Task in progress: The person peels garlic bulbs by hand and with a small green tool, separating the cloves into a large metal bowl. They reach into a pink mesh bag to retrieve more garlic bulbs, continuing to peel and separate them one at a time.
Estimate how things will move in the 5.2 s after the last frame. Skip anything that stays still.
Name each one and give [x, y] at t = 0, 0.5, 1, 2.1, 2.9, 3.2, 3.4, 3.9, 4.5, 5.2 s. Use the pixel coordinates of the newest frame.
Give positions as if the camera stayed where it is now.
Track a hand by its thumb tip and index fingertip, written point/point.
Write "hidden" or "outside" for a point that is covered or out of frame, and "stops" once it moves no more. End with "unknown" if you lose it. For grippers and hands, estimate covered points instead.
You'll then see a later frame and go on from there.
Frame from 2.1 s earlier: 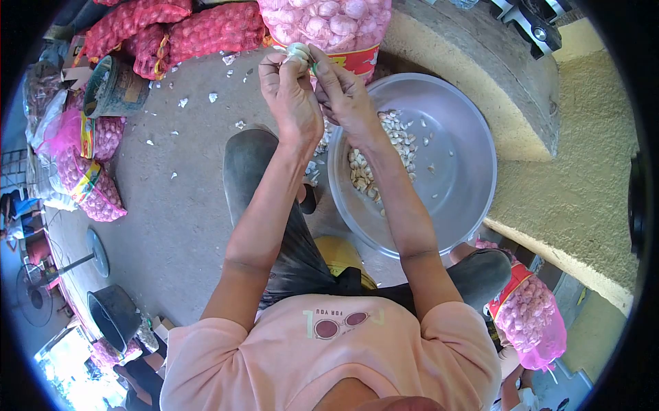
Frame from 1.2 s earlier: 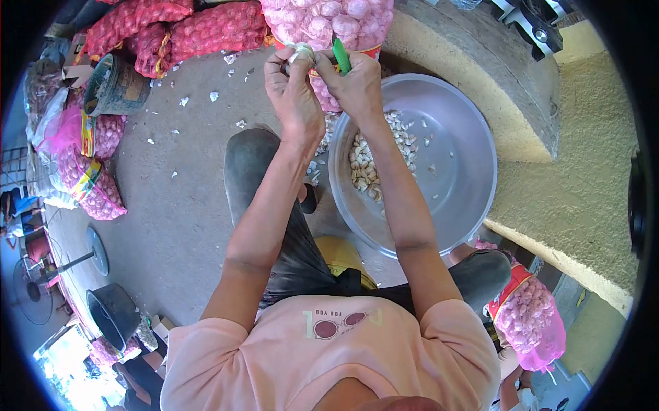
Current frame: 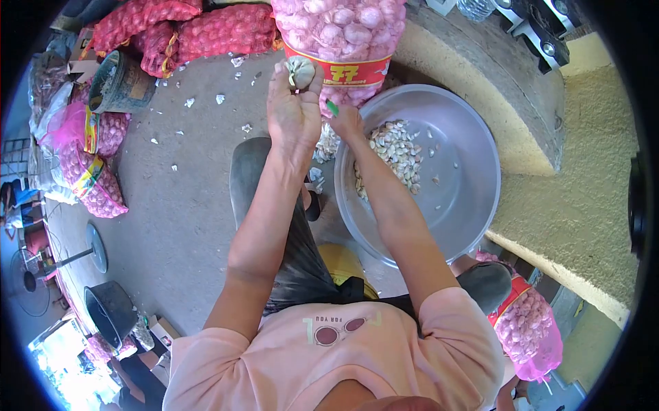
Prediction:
white garlic bulb: [300, 71] [303, 70] [309, 67] [327, 66] [315, 69] [312, 66] [307, 67] [311, 67] [316, 65] [320, 67]
small green utility knife: [333, 108] [334, 69] [334, 79] [360, 91] [354, 66] [328, 106] [328, 119] [330, 106] [333, 76] [363, 56]
left hand: [277, 67]/[291, 59] [279, 68]/[290, 61] [289, 60]/[301, 54] [307, 61]/[320, 56] [293, 64]/[309, 59] [286, 64]/[302, 58] [286, 66]/[299, 60] [293, 65]/[303, 57] [301, 62]/[305, 51] [303, 62]/[312, 55]
right hand: [330, 116]/[336, 113] [339, 68]/[330, 70] [324, 82]/[320, 58] [348, 64]/[332, 64] [332, 53]/[331, 67] [324, 109]/[328, 109] [327, 126]/[331, 123] [337, 76]/[327, 65] [331, 74]/[324, 55] [333, 58]/[333, 51]

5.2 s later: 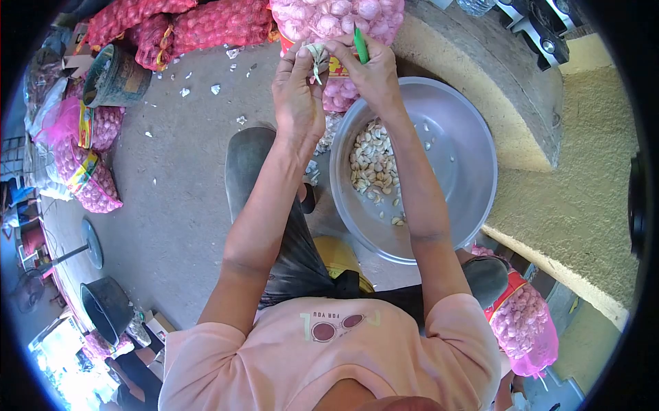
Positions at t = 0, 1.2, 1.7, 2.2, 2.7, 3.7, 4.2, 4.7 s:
small green utility knife: [360, 46] [337, 63] [342, 65] [348, 55] [353, 46] [349, 67] [319, 65] [326, 62]
left hand: [299, 52]/[308, 45] [294, 49]/[301, 36] [297, 49]/[301, 36] [297, 47]/[301, 34] [299, 49]/[298, 35] [287, 45]/[298, 47] [282, 43]/[296, 48] [287, 45]/[314, 41]
right hand: [330, 48]/[330, 41] [327, 67]/[326, 44] [333, 66]/[326, 44] [331, 54]/[319, 50] [327, 46]/[334, 46] [346, 73]/[344, 54] [313, 73]/[307, 54] [326, 73]/[315, 46]

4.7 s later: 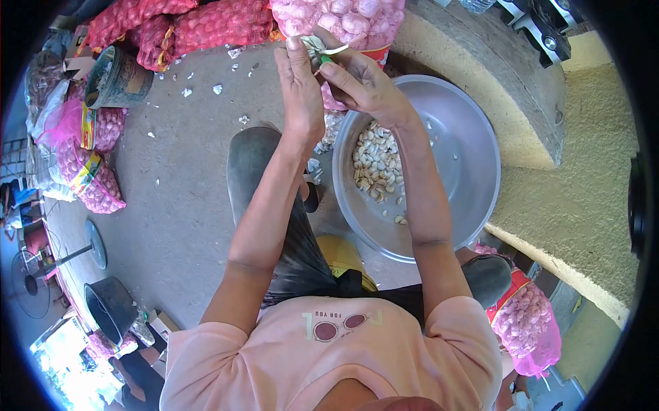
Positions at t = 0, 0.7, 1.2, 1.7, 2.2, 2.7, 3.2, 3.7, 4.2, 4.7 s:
white garlic bulb: [311, 50] [308, 52] [316, 50] [322, 55] [321, 57] [322, 55] [327, 60] [323, 63] [329, 63] [330, 63]
small green utility knife: [326, 61] [321, 57] [332, 61] [341, 63] [342, 73] [338, 66] [345, 71] [340, 73] [348, 74] [348, 73]
left hand: [287, 44]/[314, 40] [279, 43]/[300, 46] [297, 41]/[314, 47] [302, 38]/[317, 53] [293, 36]/[324, 56] [302, 45]/[311, 56] [309, 37]/[319, 55] [303, 37]/[321, 54] [307, 34]/[330, 54] [304, 35]/[329, 56]
right hand: [326, 71]/[315, 45] [320, 62]/[311, 37] [326, 72]/[321, 40] [334, 71]/[322, 48] [340, 86]/[327, 45] [335, 77]/[322, 49] [340, 82]/[326, 58] [339, 80]/[327, 49] [347, 79]/[333, 46] [351, 82]/[329, 55]

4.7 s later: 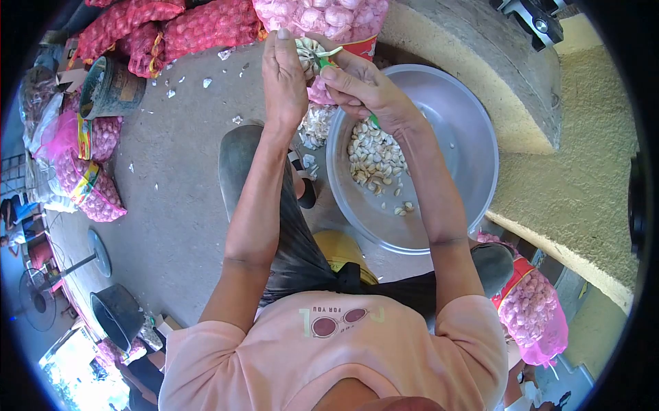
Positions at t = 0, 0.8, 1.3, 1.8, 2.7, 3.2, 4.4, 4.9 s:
white garlic bulb: [308, 57] [312, 62] [315, 63] [325, 66] [315, 51] [309, 46] [309, 45] [304, 57]
small green utility knife: [326, 65] [332, 67] [357, 74] [364, 54] [321, 93] [325, 61] [353, 56] [345, 56]
left hand: [280, 31]/[308, 50] [292, 33]/[314, 49] [292, 33]/[318, 52] [313, 36]/[322, 56] [292, 31]/[317, 30] [284, 34]/[307, 30] [281, 32]/[303, 29] [289, 33]/[299, 48]
right hand: [328, 73]/[307, 49] [327, 75]/[315, 45] [332, 78]/[329, 55] [331, 50]/[333, 50] [308, 97]/[311, 93] [329, 62]/[324, 44] [334, 38]/[320, 43] [324, 31]/[320, 41]

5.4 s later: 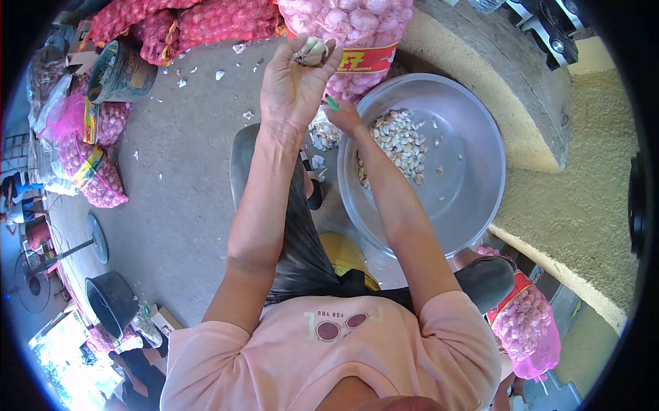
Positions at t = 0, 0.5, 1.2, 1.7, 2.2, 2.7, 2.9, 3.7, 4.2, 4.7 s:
white garlic bulb: [312, 51] [308, 47] [296, 51] [312, 50] [306, 38] [319, 44] [363, 58] [486, 169] [472, 162] [472, 163]
small green utility knife: [332, 103] [358, 59] [353, 53] [332, 98] [346, 96] [357, 53] [389, 71] [503, 189] [482, 170] [494, 164]
left hand: [295, 38]/[309, 36] [281, 35]/[306, 34] [271, 40]/[299, 37] [290, 36]/[310, 32] [288, 37]/[300, 30] [324, 31]/[325, 44] [361, 51]/[359, 64] [492, 179]/[488, 160] [475, 166]/[467, 155] [475, 159]/[473, 160]
right hand: [327, 110]/[330, 108] [322, 57]/[332, 36] [327, 52]/[336, 61] [323, 103]/[328, 97] [340, 57]/[332, 64] [335, 46]/[330, 48] [370, 66]/[362, 65] [494, 181]/[490, 170] [474, 171]/[470, 172] [485, 158]/[474, 158]

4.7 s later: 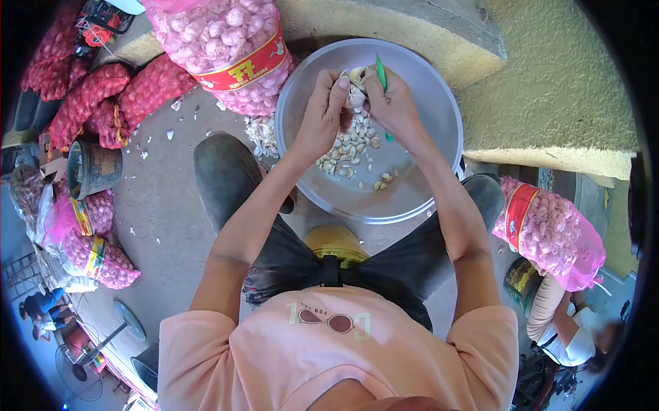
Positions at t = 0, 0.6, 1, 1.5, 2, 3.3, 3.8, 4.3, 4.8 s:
white garlic bulb: [354, 88] [322, 87] [337, 91] [327, 90] [337, 100] [336, 75] [345, 82] [346, 91] [348, 85]
small green utility knife: [381, 76] [384, 77] [383, 78] [378, 83] [363, 91] [372, 80] [378, 81] [369, 85] [369, 85]
left hand: [343, 81]/[354, 85] [343, 79]/[339, 79] [359, 92]/[361, 76] [353, 93]/[339, 81] [353, 92]/[337, 79] [324, 65]/[346, 74] [346, 81]/[352, 78] [349, 98]/[351, 79] [340, 88]/[353, 73]
right hand: [364, 76]/[360, 84] [362, 77]/[359, 82] [359, 83]/[356, 85] [361, 83]/[364, 85] [346, 97]/[347, 93] [347, 85]/[342, 70] [348, 97]/[348, 78] [347, 105]/[343, 80] [347, 101]/[342, 69]

